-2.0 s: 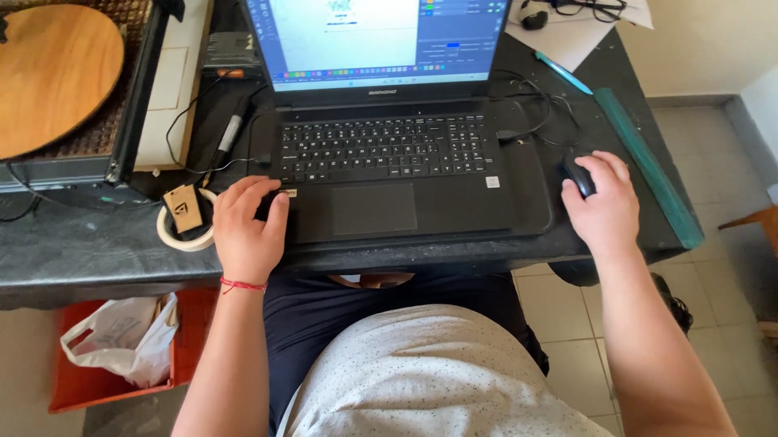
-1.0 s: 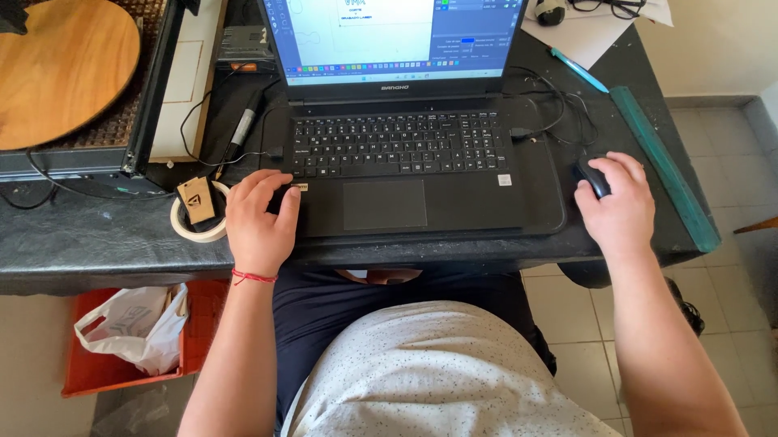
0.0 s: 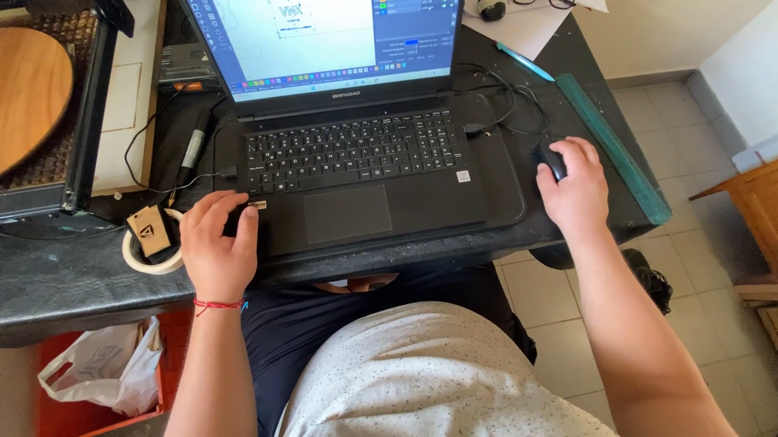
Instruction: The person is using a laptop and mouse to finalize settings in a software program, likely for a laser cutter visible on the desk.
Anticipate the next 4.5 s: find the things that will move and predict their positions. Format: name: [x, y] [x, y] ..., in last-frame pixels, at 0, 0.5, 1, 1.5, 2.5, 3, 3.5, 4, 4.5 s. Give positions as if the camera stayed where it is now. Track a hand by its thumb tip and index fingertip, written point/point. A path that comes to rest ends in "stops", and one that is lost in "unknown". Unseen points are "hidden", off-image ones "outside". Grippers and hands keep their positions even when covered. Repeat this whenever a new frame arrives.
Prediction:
right hand: [541, 167]/[552, 149] [541, 167]/[552, 147] [539, 169]/[546, 146] [536, 168]/[543, 149] [398, 159]/[406, 122] [435, 157]/[443, 122] [534, 165]/[547, 141] [534, 165]/[540, 145] [535, 166]/[540, 147]

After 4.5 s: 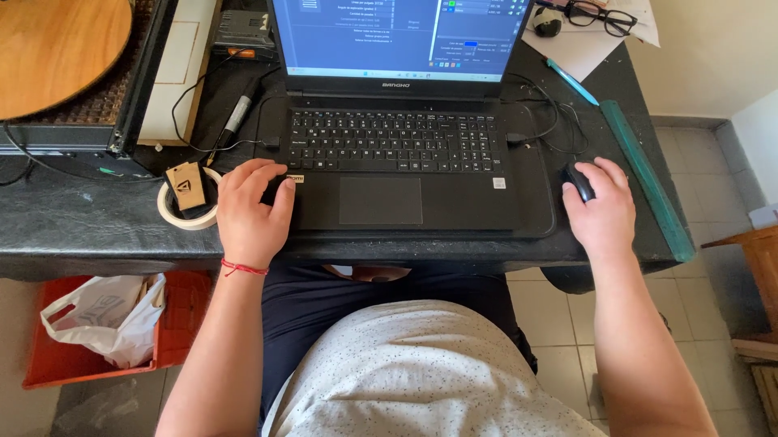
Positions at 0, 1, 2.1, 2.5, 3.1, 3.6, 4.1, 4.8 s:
right hand: [569, 186]/[577, 167] [566, 187]/[581, 164] [572, 193]/[581, 170] [573, 190]/[580, 170] [553, 185]/[560, 167] [484, 198]/[493, 170] [575, 191]/[586, 162] [569, 186]/[579, 166]

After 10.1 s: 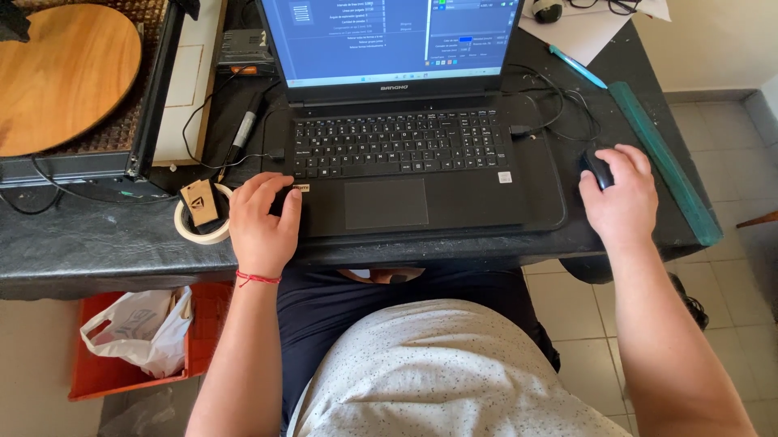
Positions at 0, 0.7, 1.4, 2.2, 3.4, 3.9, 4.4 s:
black wired computer mouse: [597, 170] [614, 179] [614, 179] [596, 170] [601, 171] stops
right hand: [587, 173]/[598, 156] [526, 160]/[536, 135] [486, 148]/[468, 129] [588, 174]/[595, 153] [591, 173]/[598, 154] stops

